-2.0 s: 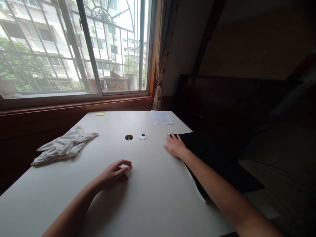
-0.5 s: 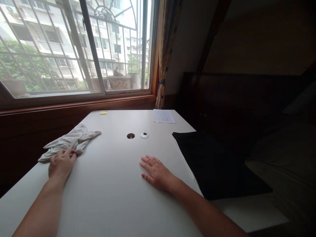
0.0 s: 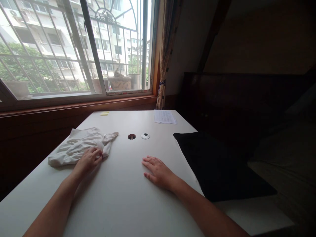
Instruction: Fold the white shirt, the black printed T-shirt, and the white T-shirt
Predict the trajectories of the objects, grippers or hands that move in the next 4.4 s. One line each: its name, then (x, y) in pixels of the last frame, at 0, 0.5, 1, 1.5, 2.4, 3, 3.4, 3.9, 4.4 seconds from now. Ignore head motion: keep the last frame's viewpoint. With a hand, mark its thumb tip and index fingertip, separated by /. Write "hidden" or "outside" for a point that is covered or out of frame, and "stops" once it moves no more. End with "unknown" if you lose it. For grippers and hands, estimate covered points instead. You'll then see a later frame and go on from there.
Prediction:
white T-shirt: (83, 146) (140, 162) (138, 164) (133, 164) (135, 168) (119, 166) (121, 171) (123, 173) (114, 183)
left hand: (103, 156)/(103, 156) (130, 170)/(133, 172) (127, 168)/(129, 161) (102, 151)/(99, 155) (120, 163)/(120, 158) (89, 149)/(87, 152) (103, 152)/(104, 148) (110, 164)/(113, 158) (104, 161)/(102, 164)
right hand: (145, 175)/(141, 163) (151, 160)/(153, 150) (150, 166)/(149, 151) (157, 155)/(158, 154) (168, 153)/(168, 168) (162, 154)/(160, 161) (158, 154)/(157, 155) (157, 155)/(156, 154) (157, 155)/(158, 157)

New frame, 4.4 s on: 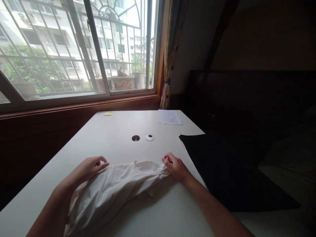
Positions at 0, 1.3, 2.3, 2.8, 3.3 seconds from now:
white T-shirt: (118, 190) (117, 190) (119, 186) (134, 181) (138, 168)
left hand: (108, 164)/(106, 166) (108, 166)/(107, 168) (102, 152)/(100, 150) (89, 172)/(99, 158) (76, 123)/(77, 116)
right hand: (163, 159)/(164, 161) (161, 161)/(161, 155) (158, 170)/(160, 165) (184, 145)/(180, 148) unknown

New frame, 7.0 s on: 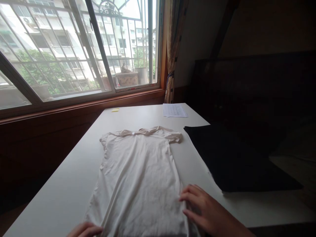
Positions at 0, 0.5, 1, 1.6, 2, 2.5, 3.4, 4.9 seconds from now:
white T-shirt: (140, 181) (142, 182) (141, 180) (140, 179) (140, 177) (138, 174) (138, 172) (136, 170)
right hand: (187, 214)/(180, 207) (195, 200)/(182, 190) (184, 173)/(179, 173) (145, 134)/(146, 132) (147, 133)/(146, 133) (146, 129)/(146, 128) (147, 130)/(149, 129) (148, 130)/(149, 129)

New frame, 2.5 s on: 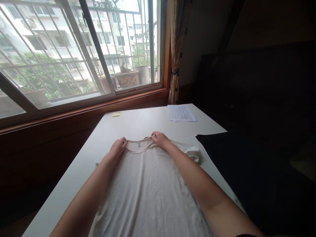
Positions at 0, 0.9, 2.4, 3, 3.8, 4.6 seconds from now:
left hand: (127, 141)/(127, 143) (126, 144)/(124, 141) (94, 166)/(98, 154) (81, 163)/(81, 157) (127, 151)/(126, 143) unknown
right hand: (152, 138)/(151, 137) (153, 139)/(154, 137) (153, 139)/(154, 137) (154, 139)/(154, 138) (154, 138)/(155, 138) (183, 145)/(186, 145)

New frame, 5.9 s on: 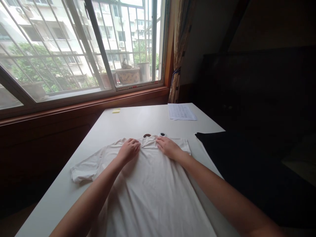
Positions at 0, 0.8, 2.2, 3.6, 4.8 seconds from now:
left hand: (139, 147)/(142, 146) (154, 137)/(152, 135) (130, 139)/(128, 140) (129, 150)/(126, 141) (126, 147)/(125, 139)
right hand: (159, 145)/(156, 142) (164, 148)/(162, 141) (160, 143)/(158, 137) (156, 146)/(158, 138) (154, 142)/(155, 135)

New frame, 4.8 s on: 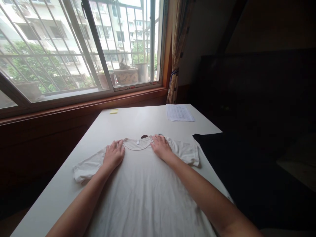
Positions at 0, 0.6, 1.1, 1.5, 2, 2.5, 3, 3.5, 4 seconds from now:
left hand: (124, 148)/(123, 141) (125, 149)/(123, 141) (124, 149)/(122, 141) (127, 152)/(126, 144) (126, 150)/(125, 141) (127, 150)/(125, 141) (127, 150)/(125, 141) (119, 157)/(117, 147) unknown
right hand: (152, 144)/(153, 136) (158, 142)/(161, 134) (169, 138)/(170, 133) (151, 149)/(150, 142) (150, 148)/(150, 140) (160, 146)/(160, 139) (176, 145)/(175, 139) (173, 145)/(175, 138) unknown

